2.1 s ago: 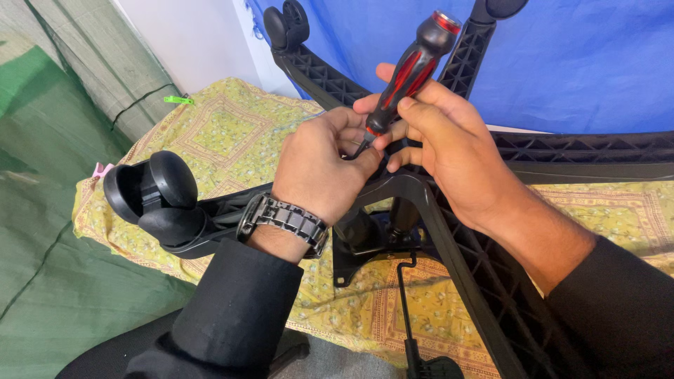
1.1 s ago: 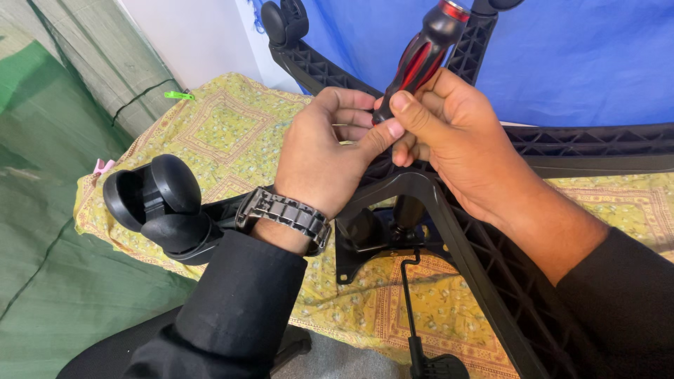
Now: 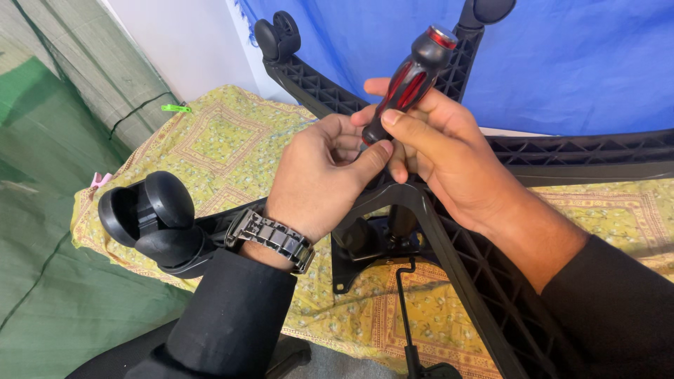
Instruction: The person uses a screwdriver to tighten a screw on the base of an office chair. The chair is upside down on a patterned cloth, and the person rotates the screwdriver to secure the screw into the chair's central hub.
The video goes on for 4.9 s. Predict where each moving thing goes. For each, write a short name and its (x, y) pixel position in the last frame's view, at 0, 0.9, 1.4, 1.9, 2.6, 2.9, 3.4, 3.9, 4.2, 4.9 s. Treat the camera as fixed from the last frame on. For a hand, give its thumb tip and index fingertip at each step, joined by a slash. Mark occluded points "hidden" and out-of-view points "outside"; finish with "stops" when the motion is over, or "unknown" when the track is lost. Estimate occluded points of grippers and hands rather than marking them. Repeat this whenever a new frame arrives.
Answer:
red and black screwdriver: (400, 98) (397, 105) (393, 109) (391, 106) (399, 108) (398, 103) (397, 98) (396, 109) (391, 108) (394, 103)
left hand: (386, 148)/(375, 140) (390, 148)/(363, 154) (390, 151)/(360, 157) (384, 152)/(371, 147) (390, 165)/(370, 158) (378, 158)/(366, 162) (380, 144)/(372, 145) (384, 155)/(375, 143) (383, 159)/(373, 149) (386, 153)/(366, 150)
right hand: (394, 118)/(371, 96) (389, 130)/(364, 100) (397, 125)/(359, 108) (388, 131)/(366, 104) (376, 132)/(367, 121) (387, 124)/(368, 108) (389, 127)/(365, 103) (379, 133)/(368, 111) (392, 129)/(362, 108) (377, 127)/(370, 116)

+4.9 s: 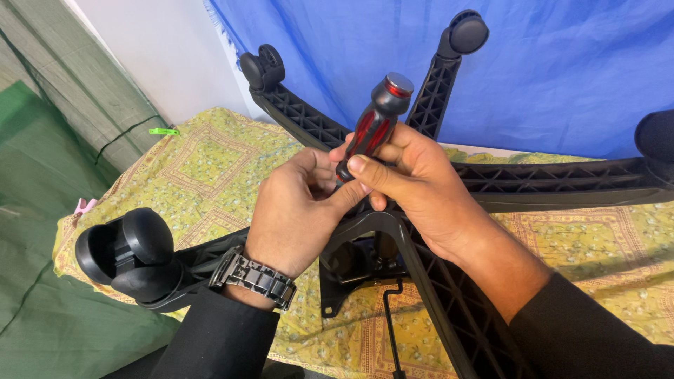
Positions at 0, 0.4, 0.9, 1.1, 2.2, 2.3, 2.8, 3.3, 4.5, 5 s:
red and black screwdriver: (369, 135) (373, 135) (371, 131) (374, 134) (373, 129) (373, 128) (373, 130) (373, 129) (386, 136) (381, 131)
left hand: (362, 182)/(344, 178) (363, 180)/(349, 172) (360, 176)/(354, 157) (365, 184)/(351, 163) (357, 180)/(348, 172) (356, 179)/(348, 180) (354, 182)/(344, 191) (355, 177)/(345, 154) (357, 169)/(358, 173) (351, 164)/(354, 166)
right hand: (352, 159)/(346, 147) (350, 160)/(347, 145) (366, 157)/(347, 134) (357, 155)/(351, 139) (363, 160)/(347, 137) (359, 155)/(346, 140) stops

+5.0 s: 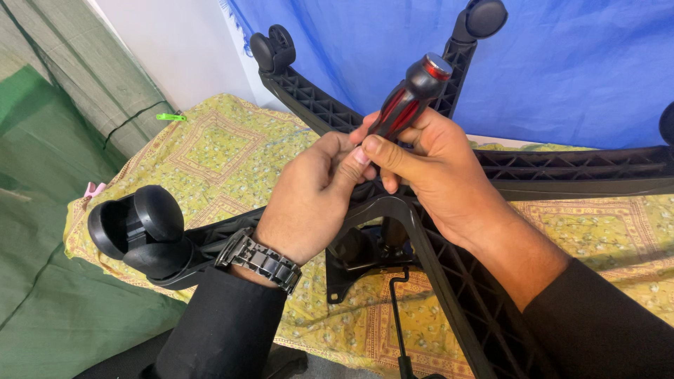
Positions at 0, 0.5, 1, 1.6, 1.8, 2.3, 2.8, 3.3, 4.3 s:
red and black screwdriver: (396, 115) (393, 114) (395, 118) (389, 114) (388, 114) (390, 116) (385, 116) (392, 115) (380, 115)
left hand: (364, 149)/(366, 152) (361, 143)/(364, 153) (361, 145)/(365, 158) (358, 147)/(361, 151) (355, 142)/(366, 144) (361, 149)/(362, 146) (363, 149)/(365, 148) (375, 160)/(374, 148) (365, 155)/(359, 150)

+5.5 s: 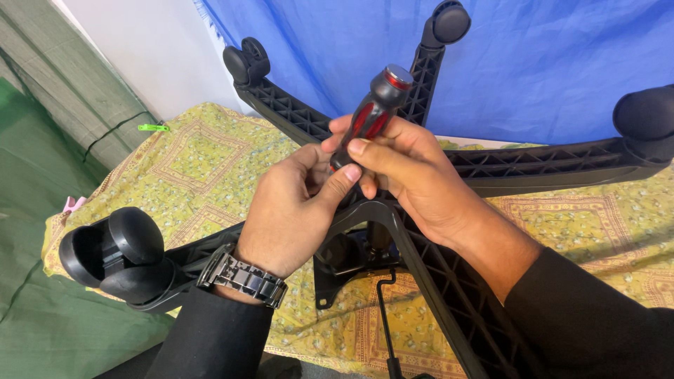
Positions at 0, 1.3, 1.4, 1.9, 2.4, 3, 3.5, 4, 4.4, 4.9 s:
left hand: (356, 170)/(348, 161) (350, 179)/(339, 179) (350, 180)/(340, 177) (358, 179)/(346, 172) (354, 175)/(342, 177) (356, 175)/(346, 166) (358, 172)/(349, 160) (353, 176)/(343, 178) (353, 175)/(343, 174) (351, 172)/(341, 179)
right hand: (357, 146)/(334, 130) (350, 161)/(330, 138) (346, 155)/(333, 140) stops

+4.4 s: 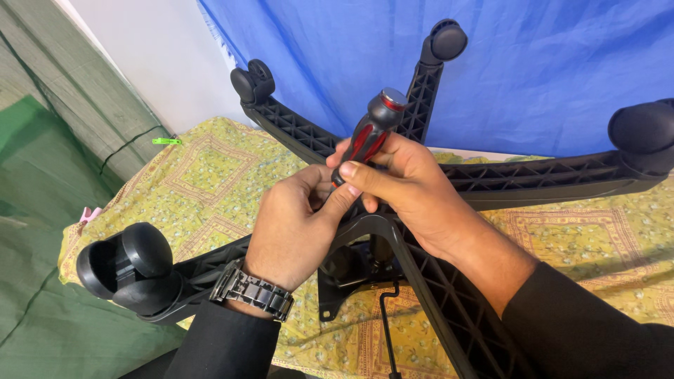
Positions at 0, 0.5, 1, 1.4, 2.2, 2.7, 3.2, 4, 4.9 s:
left hand: (357, 187)/(347, 186) (354, 184)/(345, 191) (358, 182)/(352, 172) (354, 182)/(348, 181) (359, 184)/(350, 180) (361, 180)/(351, 172) (355, 183)/(346, 187) (363, 179)/(354, 186) (364, 183)/(358, 182)
right hand: (347, 166)/(336, 155) (352, 168)/(335, 150) (351, 165)/(336, 148) (357, 162)/(338, 145) (359, 160)/(341, 150) (353, 166)/(341, 154) (357, 164)/(338, 145) stops

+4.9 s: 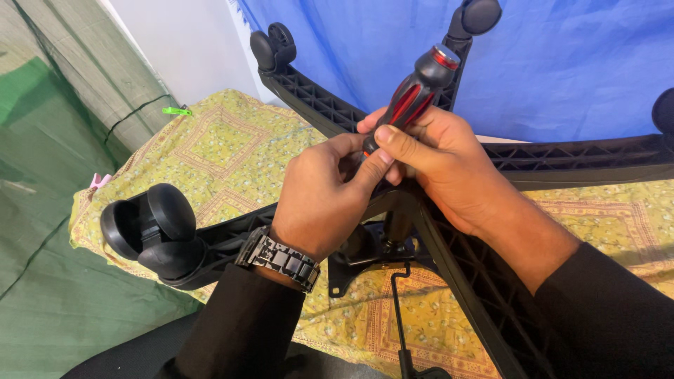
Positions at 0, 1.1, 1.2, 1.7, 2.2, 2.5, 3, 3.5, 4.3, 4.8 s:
red and black screwdriver: (401, 112) (402, 109) (402, 107) (392, 114) (393, 117) (392, 106) (393, 101) (390, 103) (389, 107) (383, 106)
left hand: (386, 157)/(379, 156) (387, 155)/(380, 148) (387, 151)/(380, 149) (376, 152)/(363, 146) (382, 156)/(370, 144) (379, 150)/(365, 140) (378, 145)/(363, 142) (378, 148)/(367, 146) (377, 152)/(366, 142) (370, 152)/(363, 148)
right hand: (381, 131)/(366, 129) (376, 126)/(361, 123) (378, 130)/(362, 124) (380, 133)/(361, 121) (379, 139)/(369, 124) (379, 128)/(363, 116) (376, 123)/(364, 109) (384, 130)/(364, 104) (380, 128)/(362, 111) (377, 134)/(356, 113)

